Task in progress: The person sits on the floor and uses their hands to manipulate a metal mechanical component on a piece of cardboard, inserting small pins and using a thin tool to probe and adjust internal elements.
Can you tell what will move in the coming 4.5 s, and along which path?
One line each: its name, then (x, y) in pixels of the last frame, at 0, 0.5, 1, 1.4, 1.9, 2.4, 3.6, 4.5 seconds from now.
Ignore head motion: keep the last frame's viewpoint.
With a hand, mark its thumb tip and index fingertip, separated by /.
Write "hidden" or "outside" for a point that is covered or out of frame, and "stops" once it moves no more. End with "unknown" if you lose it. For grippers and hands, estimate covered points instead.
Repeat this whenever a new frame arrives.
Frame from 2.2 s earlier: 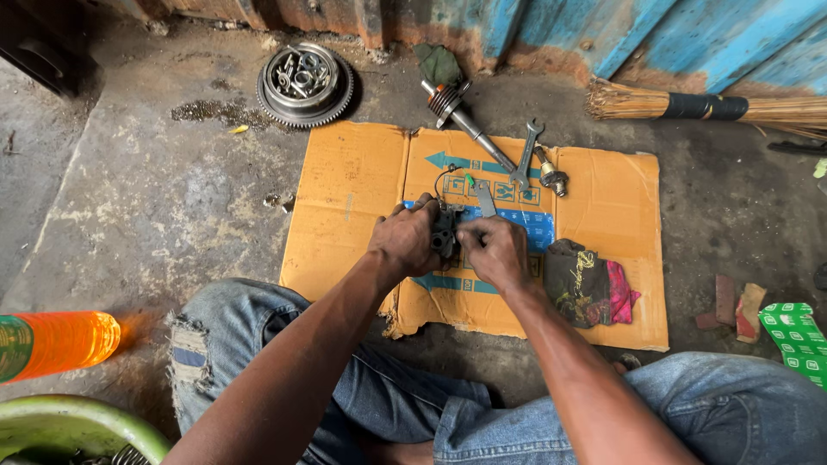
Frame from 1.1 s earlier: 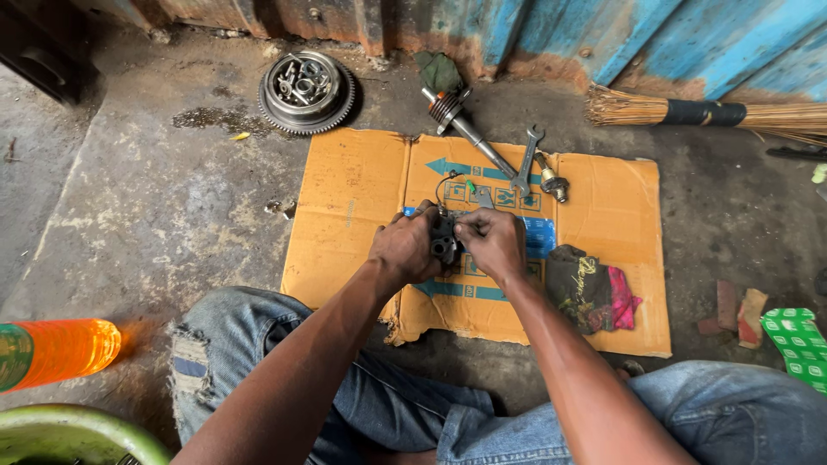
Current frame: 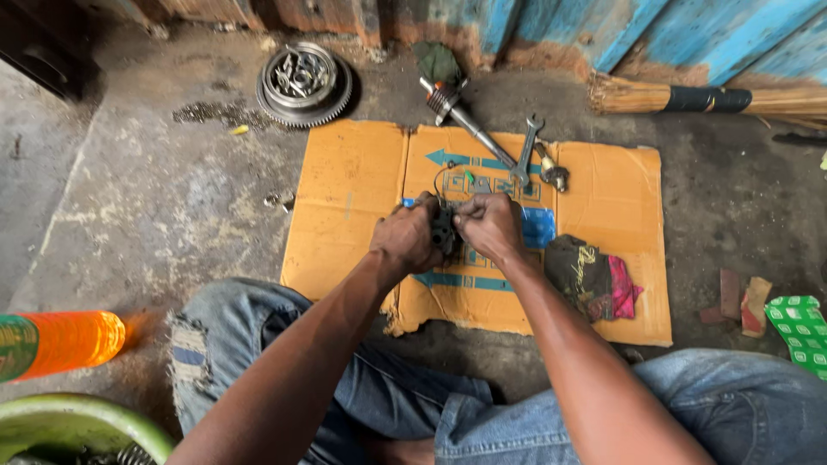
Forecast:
flat steel scraper blade: (484, 196) (484, 199) (483, 191) (484, 194) (484, 197) (480, 198) (504, 237) hidden
small piece of sandpaper: hidden hidden hidden hidden hidden hidden (499, 196) (461, 210)
left hand: (439, 257)/(432, 209) (441, 259)/(431, 207) (436, 254)/(431, 201) (441, 256)/(431, 196) (438, 254)/(429, 208) (443, 259)/(430, 207) (437, 229)/(442, 214) (439, 207)/(441, 206)
right hand: (459, 218)/(460, 216) (468, 228)/(467, 228) (465, 216)/(469, 215) (474, 211)/(476, 208) (476, 226)/(473, 225) (467, 222)/(466, 221) (498, 202)/(494, 192) (481, 197)/(462, 200)

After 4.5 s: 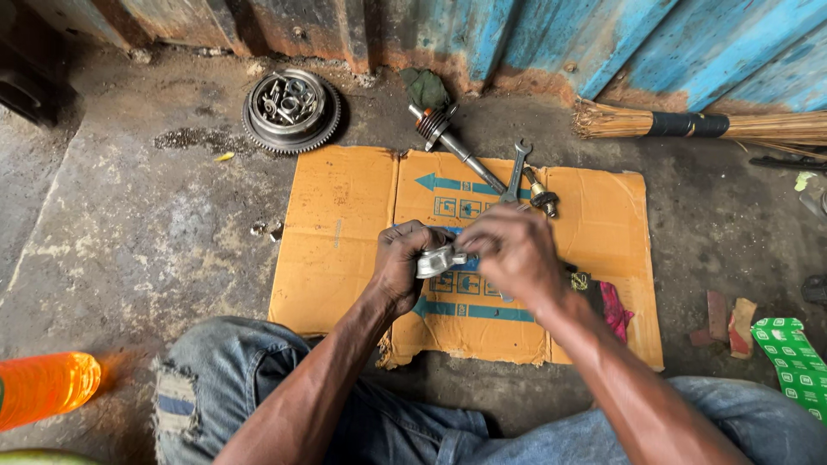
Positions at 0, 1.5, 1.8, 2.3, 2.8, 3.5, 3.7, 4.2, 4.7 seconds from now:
grey metal engine housing with wire: (438, 260) (421, 268) (416, 279) (427, 290) (427, 291) (426, 287) (423, 293) (434, 272) (423, 261)
small piece of sandpaper: (459, 251) (441, 260) (423, 266) (432, 263) (432, 268) (434, 274) (434, 276) (445, 242) (431, 267)
left hand: (436, 245)/(438, 245) (407, 224)/(430, 253) (414, 229)/(442, 260) (427, 230)/(448, 274) (432, 228)/(458, 275) (444, 227)/(456, 276) (446, 229)/(456, 280) (418, 204)/(446, 243) (398, 214)/(431, 237)
right hand: (478, 237)/(460, 241) (438, 261)/(437, 254) (425, 271)/(419, 255) (432, 265)/(433, 254) (440, 255)/(441, 254) (444, 267)/(444, 263) (441, 276)/(440, 272) (446, 242)/(448, 243) (435, 269)/(439, 271)

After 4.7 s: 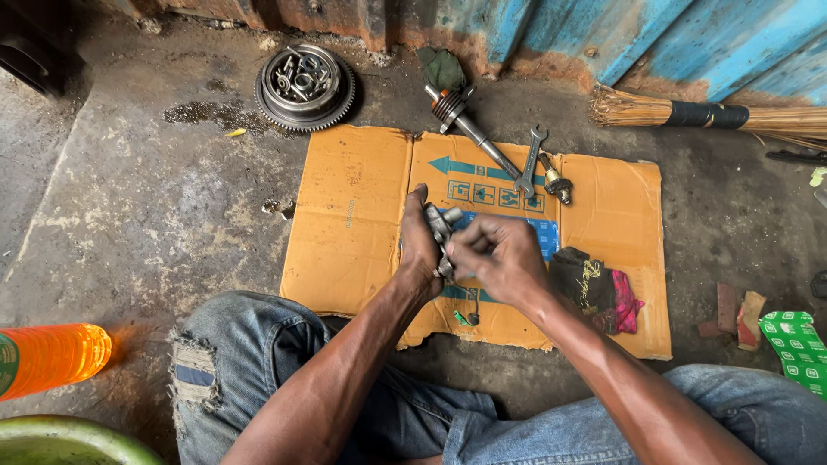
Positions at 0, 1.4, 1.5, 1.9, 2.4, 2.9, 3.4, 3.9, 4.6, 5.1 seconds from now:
small piece of sandpaper: (451, 244) (474, 213) (476, 210) (473, 211) (461, 228) (461, 229) (455, 243) (462, 233) stops
left hand: (417, 192)/(450, 216) (411, 203)/(440, 203) (418, 194)/(450, 213) (414, 195)/(450, 221) (423, 201)/(450, 228) (410, 200)/(444, 219) (407, 206)/(439, 211) (408, 199)/(437, 218) (396, 206)/(418, 219) (398, 207)/(422, 220)
right hand: (454, 246)/(458, 249) (470, 226)/(475, 230) (475, 206)/(479, 213) (473, 210)/(474, 203) (454, 239)/(451, 228) (454, 238)/(454, 232) (449, 250)/(456, 248) (458, 231)/(452, 227) (454, 232)/(455, 232) (453, 239)/(453, 237)

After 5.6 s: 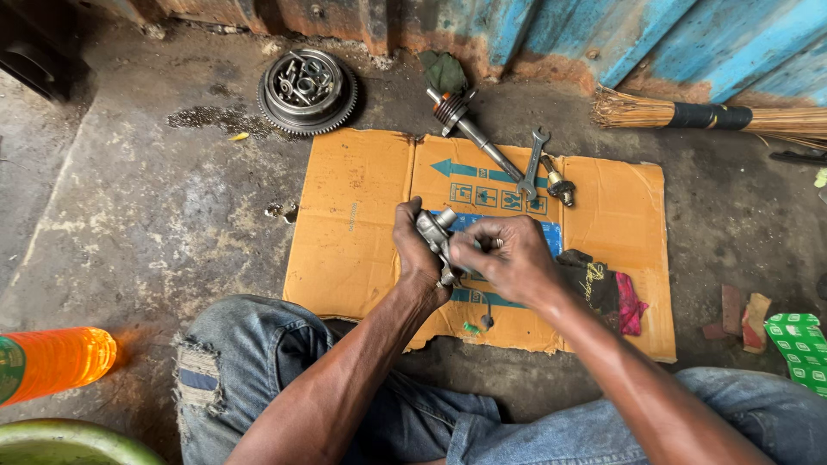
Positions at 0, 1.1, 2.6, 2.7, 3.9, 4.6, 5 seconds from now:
grey metal engine housing with wire: (437, 243) (441, 232) (442, 244) (439, 244) (438, 230) (441, 220) (450, 229)
small piece of sandpaper: (455, 251) (444, 275) hidden hidden (495, 210) (478, 235) (461, 255)
left hand: (411, 198)/(437, 217) (427, 182)/(436, 203) (457, 222)/(428, 221) (451, 236)/(429, 223) (450, 216)/(458, 212) (456, 205)/(466, 182) (464, 216)/(472, 196)
right hand: (454, 252)/(455, 252) (471, 260)/(452, 261) (465, 250)/(471, 252) (462, 257)/(469, 255) (502, 204)/(493, 194) (491, 229)/(480, 227) (489, 241)/(470, 245)

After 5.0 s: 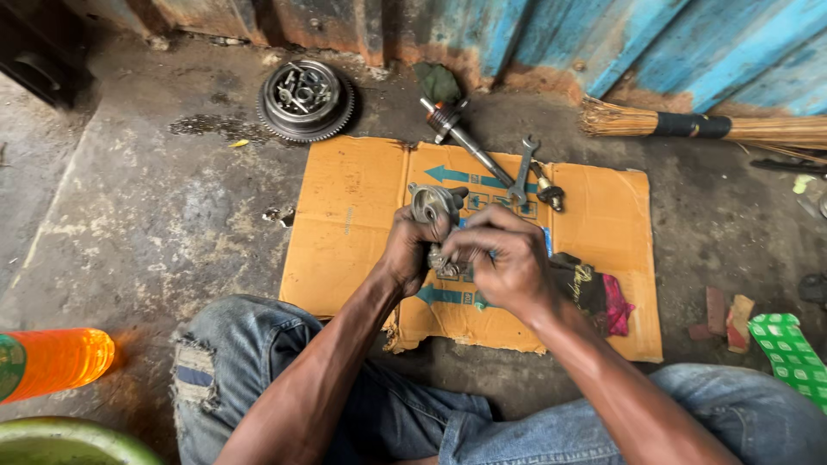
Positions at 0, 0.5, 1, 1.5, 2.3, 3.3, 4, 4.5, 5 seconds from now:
small piece of sandpaper: (447, 254) (453, 253) (448, 243) (442, 241) (431, 256) (431, 258) (444, 252) (433, 257) (445, 252)
left hand: (451, 216)/(460, 198) (434, 216)/(444, 191) (441, 205)/(459, 217) (428, 198)/(461, 227) (439, 206)/(460, 220) (438, 209)/(462, 217) (438, 210)/(461, 219) (447, 232)/(445, 224) (431, 204)/(459, 208)
right hand: (475, 241)/(455, 244) (482, 245)/(458, 241) (452, 250)/(451, 237) (454, 243)/(451, 233) (440, 252)/(439, 237) (440, 253)/(438, 240) (454, 240)/(449, 234) (442, 250)/(439, 240) (454, 243)/(452, 241)

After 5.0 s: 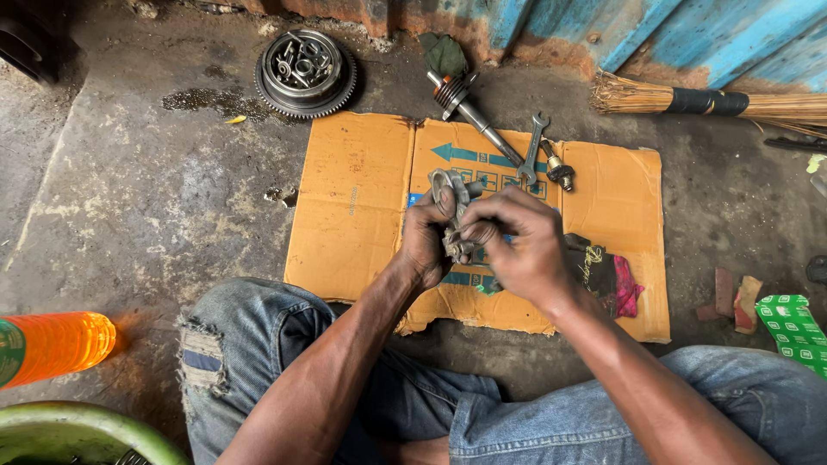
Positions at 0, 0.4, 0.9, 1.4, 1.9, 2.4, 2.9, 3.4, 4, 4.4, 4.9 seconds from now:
small piece of sandpaper: (461, 232) (462, 227) (461, 236) (473, 226) (485, 216) (498, 205) (468, 218) (510, 201) (470, 206) hidden hidden
left hand: (445, 182)/(474, 188) (459, 197)/(464, 201) (453, 184)/(475, 194) (470, 199)/(474, 196) (465, 207)/(468, 195) (447, 182)/(459, 180) (468, 199)/(465, 192) (468, 205)/(469, 183) (457, 182)/(466, 192) (445, 174)/(456, 190) (444, 182)/(458, 200)
right hand: (471, 223)/(469, 221) (466, 217)/(462, 214) (471, 225)/(468, 218) (475, 238)/(460, 231) (485, 234)/(466, 237) (507, 199)/(508, 191) (483, 216)/(476, 206) (522, 190)/(515, 186) (475, 211)/(469, 184) (454, 229)/(461, 180) (467, 230)/(459, 184)

